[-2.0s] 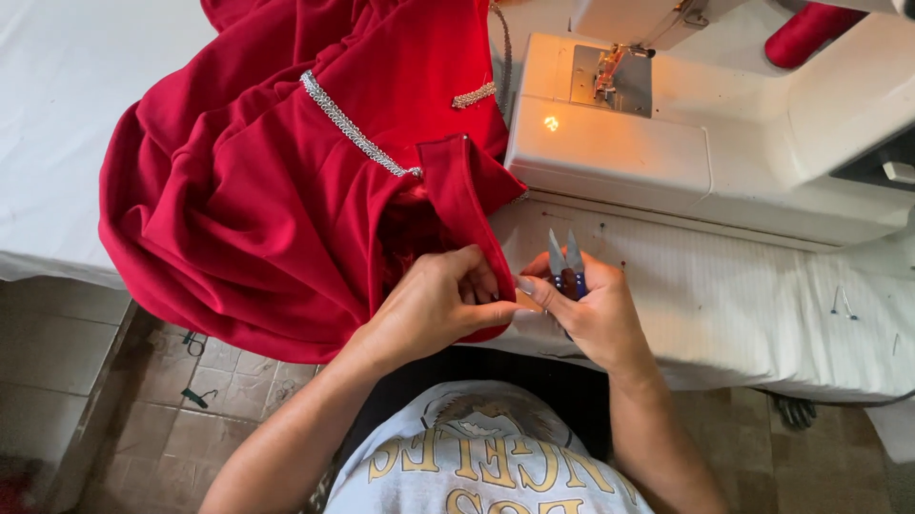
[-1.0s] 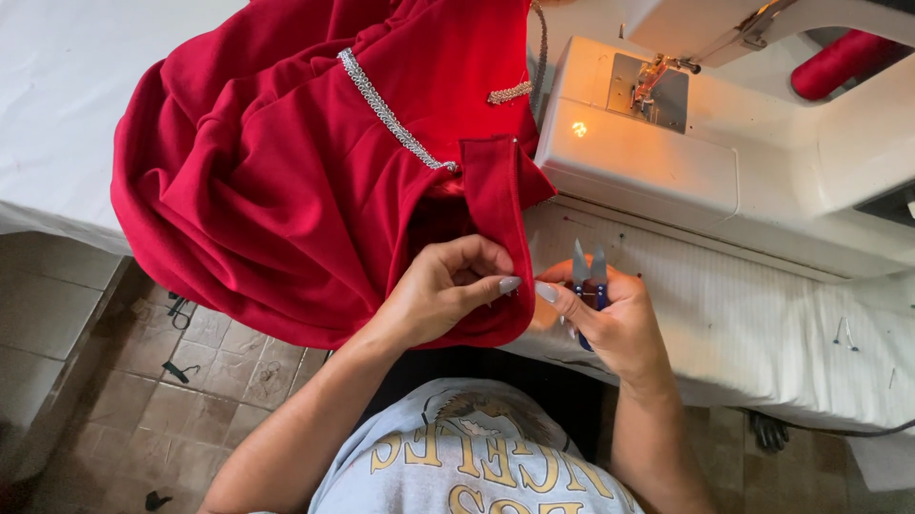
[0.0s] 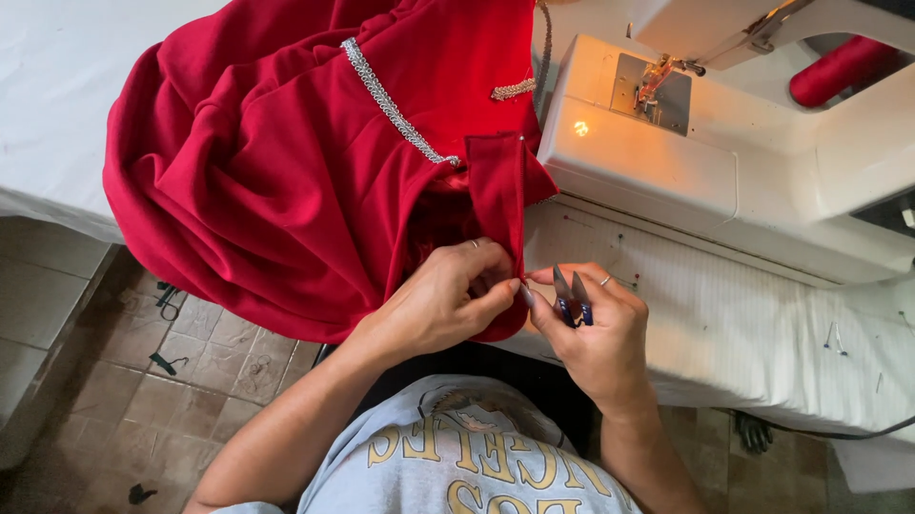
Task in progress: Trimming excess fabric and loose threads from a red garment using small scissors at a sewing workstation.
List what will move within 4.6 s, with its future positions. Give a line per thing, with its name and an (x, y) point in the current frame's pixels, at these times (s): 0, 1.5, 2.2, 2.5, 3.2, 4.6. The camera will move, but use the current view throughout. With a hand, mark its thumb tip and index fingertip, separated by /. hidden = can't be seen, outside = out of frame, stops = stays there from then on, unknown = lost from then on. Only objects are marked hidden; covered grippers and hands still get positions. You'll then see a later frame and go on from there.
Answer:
small blue-handled thread snips: (572, 303) (578, 344) (571, 344) (567, 336) (560, 320) (548, 359)
left hand: (519, 285)/(511, 285) (528, 288)/(530, 296) (529, 289)/(530, 293) (529, 280)/(530, 287) (523, 274)/(530, 287) (515, 286)/(501, 304)
right hand: (528, 291)/(537, 277) (583, 314)/(540, 342) (566, 317)/(539, 338) (566, 304)/(539, 331) (535, 308)/(538, 272) (533, 329)/(520, 356)

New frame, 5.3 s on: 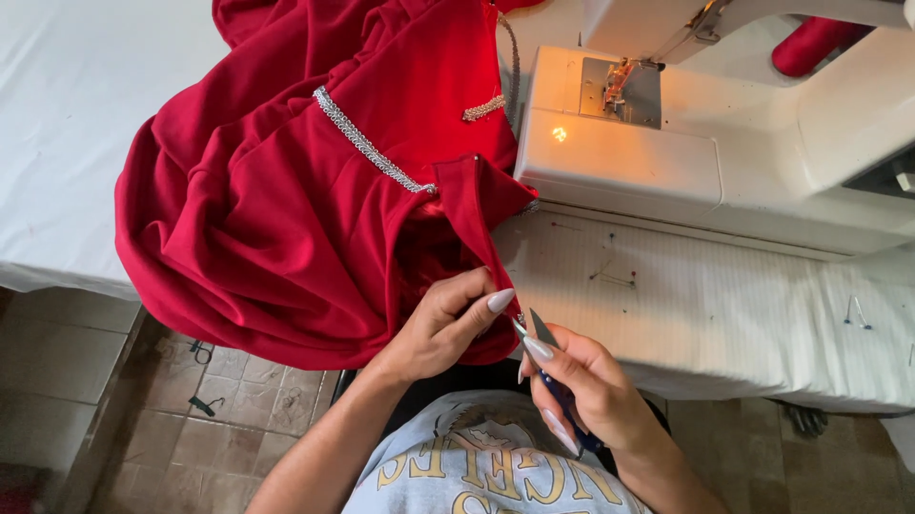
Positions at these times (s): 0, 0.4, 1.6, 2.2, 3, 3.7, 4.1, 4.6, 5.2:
red dress with rhinestone trim: (317, 191) (317, 193) (317, 193) (313, 197) (295, 222) (299, 214) (277, 173) (259, 98) (241, 104)
small blue-handled thread snips: (552, 374) (554, 369) (539, 363) (558, 332) (452, 229) (434, 200) (487, 143) (507, 82) (444, 139)
left hand: (503, 296)/(488, 321) (506, 299)/(487, 321) (507, 294)/(492, 315) (486, 285)/(480, 300) (427, 297)/(439, 298) (416, 303)/(425, 283) (389, 203)/(398, 184) (391, 130)/(406, 115) (380, 124)/(399, 118)
right hand: (539, 348)/(526, 375) (537, 340)/(521, 366) (532, 331)/(515, 352) (527, 333)/(522, 334) (406, 233)/(415, 227) (395, 206)/(428, 195) (441, 166)/(463, 156) (466, 96)/(490, 98) (413, 106)/(431, 158)

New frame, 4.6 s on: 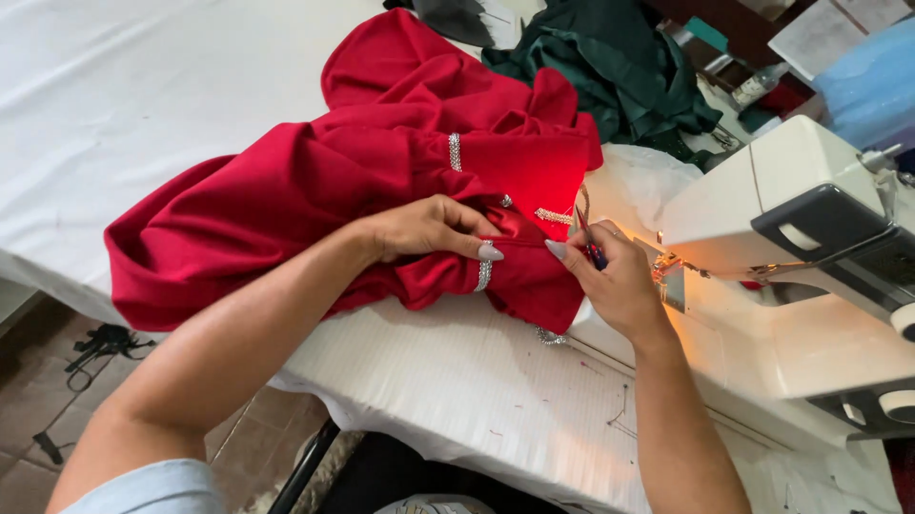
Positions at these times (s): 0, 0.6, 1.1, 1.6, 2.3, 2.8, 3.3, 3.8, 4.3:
small blue-handled thread snips: (590, 247) (556, 289) (549, 294) (540, 291) (536, 288) stops
left hand: (497, 258)/(507, 247) (484, 248)/(499, 247) (479, 243)/(497, 242) (480, 245)/(498, 240) (480, 247)/(501, 239) (478, 247)/(501, 238) (494, 249)/(509, 247) (496, 238)/(507, 243) (497, 240)/(508, 244)
right hand: (555, 246)/(568, 251) (542, 257)/(529, 295) (536, 263)/(531, 298) (522, 272)/(530, 307) (516, 267)/(530, 308) stops

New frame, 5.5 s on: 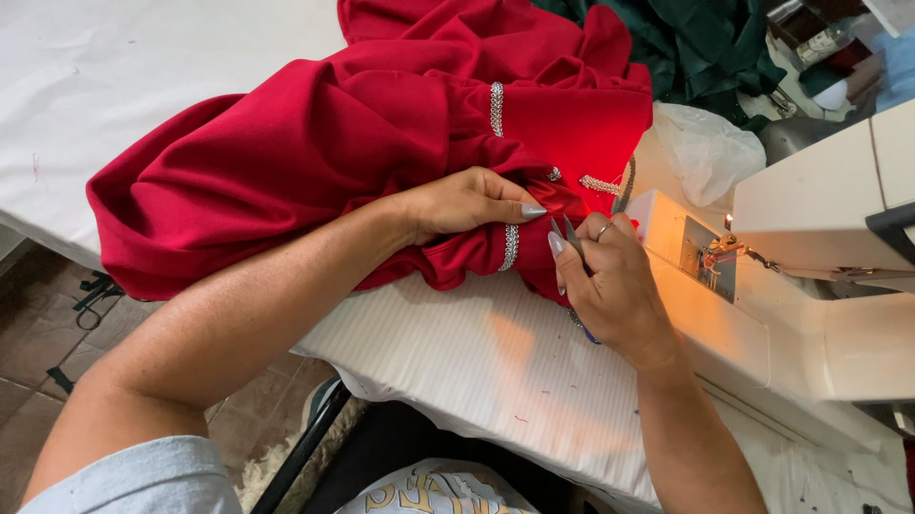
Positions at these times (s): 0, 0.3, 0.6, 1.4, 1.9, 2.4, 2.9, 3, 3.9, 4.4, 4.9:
red dress with rhinestone trim: (390, 140) (390, 141) (389, 141) (390, 141) (390, 140) (387, 142) (398, 138) (399, 137) (411, 141) stops
small blue-handled thread snips: (579, 263) (580, 264) (580, 265) (578, 261) (580, 256) (583, 269) (588, 279) (584, 277) (553, 300) (551, 295) (550, 288)
left hand: (542, 210)/(552, 221) (542, 211)/(551, 222) (541, 210)/(548, 220) (541, 213)/(552, 223) (544, 213)/(554, 221) (544, 219)/(557, 199) (547, 226)/(554, 202) (547, 228)/(556, 210) (539, 241)/(542, 225) (532, 239)/(534, 230) (530, 241)/(532, 233)
right hand: (556, 239)/(569, 287) (557, 244)/(570, 290) (554, 244)/(568, 287) (559, 240)/(566, 287) (563, 233)/(568, 282) (573, 228)/(569, 274) (570, 238)/(573, 287) (570, 238)/(572, 287) (583, 243)/(519, 289) (569, 244)/(518, 287) (562, 244)/(524, 285)

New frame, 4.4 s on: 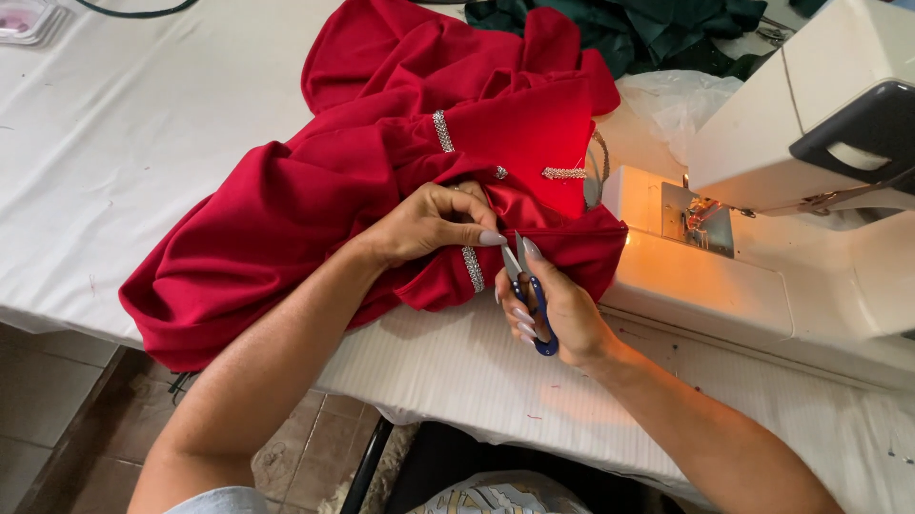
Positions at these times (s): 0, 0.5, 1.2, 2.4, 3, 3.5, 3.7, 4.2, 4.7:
red dress with rhinestone trim: (365, 188) (363, 188) (353, 192) (340, 195) (350, 197) (353, 196) (354, 194) (347, 198) (345, 200)
small blue-handled thread snips: (528, 293) (527, 286) (548, 269) (523, 300) (507, 326) (505, 360) (507, 376) (561, 354) (546, 317)
left hand: (496, 245)/(497, 236) (494, 247)/(496, 239) (490, 247)/(494, 234) (468, 287)/(498, 262) (523, 266)/(502, 269) (534, 262)/(520, 277) (525, 243)/(510, 261) (517, 290)/(496, 285) (508, 262)/(492, 283)
right hand: (532, 241)/(497, 292) (526, 242)/(502, 288) (504, 263)/(518, 241) (492, 296)/(516, 303) (482, 319)/(489, 321) (476, 360)/(498, 362) (479, 377)/(500, 375) (574, 351)/(520, 342) (529, 325)/(534, 308)

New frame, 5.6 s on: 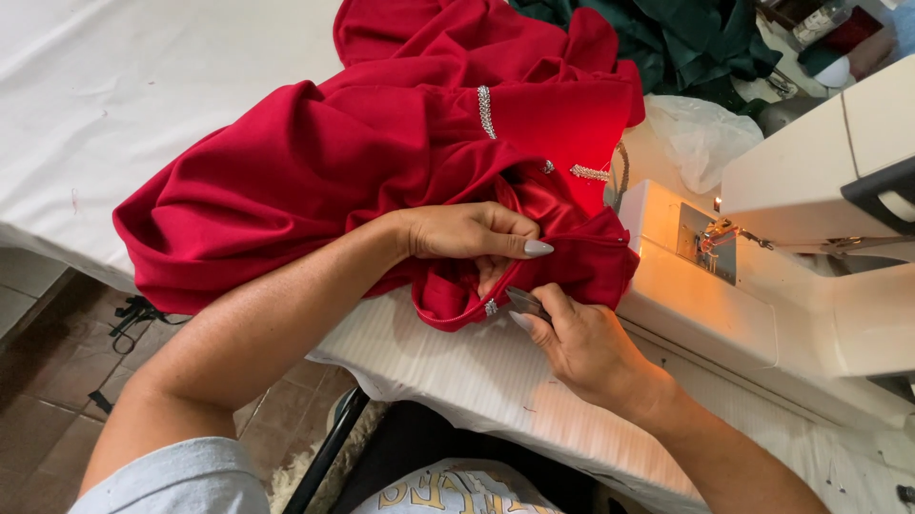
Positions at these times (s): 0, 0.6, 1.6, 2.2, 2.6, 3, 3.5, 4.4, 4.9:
small blue-handled thread snips: (533, 306) (544, 304) (565, 357) (556, 299) (560, 331) (544, 304) (538, 303) (532, 306) (529, 304)
right hand: (523, 317)/(530, 311) (536, 313)/(535, 312) (531, 406)/(532, 382) (507, 300)/(519, 278) (518, 357)/(522, 324) (528, 314)/(541, 288) (520, 309)/(529, 292) (509, 313)/(521, 297) (510, 311)/(522, 298)

